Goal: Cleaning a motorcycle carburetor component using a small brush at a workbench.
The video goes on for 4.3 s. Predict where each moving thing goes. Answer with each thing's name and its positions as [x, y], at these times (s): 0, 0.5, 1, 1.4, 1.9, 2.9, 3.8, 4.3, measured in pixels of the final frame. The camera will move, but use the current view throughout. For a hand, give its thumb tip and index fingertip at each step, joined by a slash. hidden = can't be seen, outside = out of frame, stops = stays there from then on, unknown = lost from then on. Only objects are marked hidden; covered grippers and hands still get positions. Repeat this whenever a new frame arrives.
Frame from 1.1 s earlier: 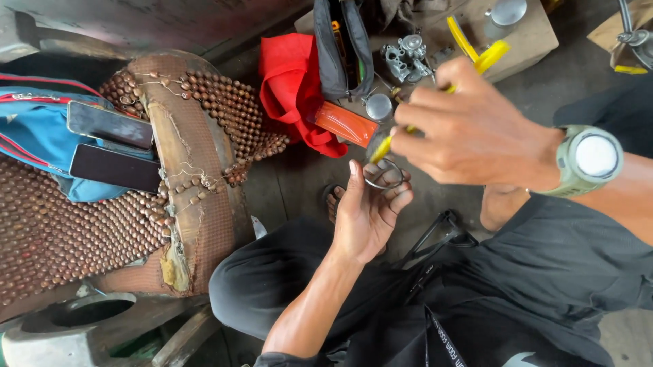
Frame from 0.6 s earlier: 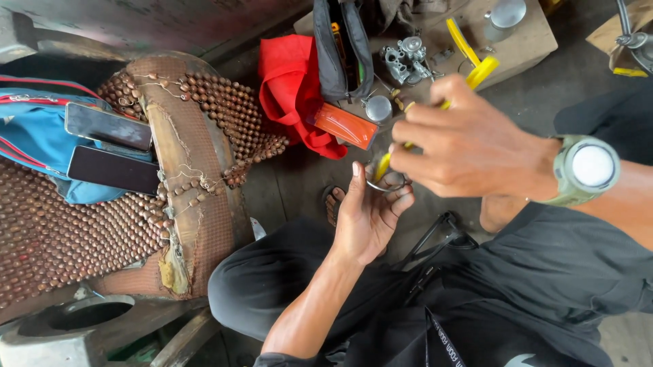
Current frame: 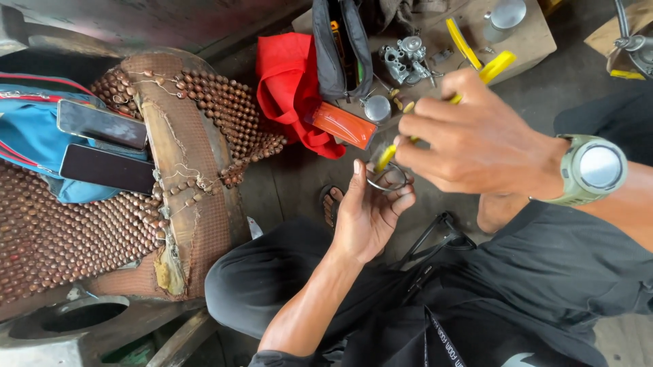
yellow-handled wire brush: [442, 112] [436, 115] [440, 114] [435, 121] [453, 97] [433, 119] [442, 111] [449, 98]
right hand: [400, 136]/[416, 143] [398, 138]/[411, 146] [398, 137]/[417, 148] [403, 140]/[412, 152] [403, 118]/[420, 129] [401, 138]/[422, 153] [397, 130]/[419, 149] [396, 121]/[415, 131]

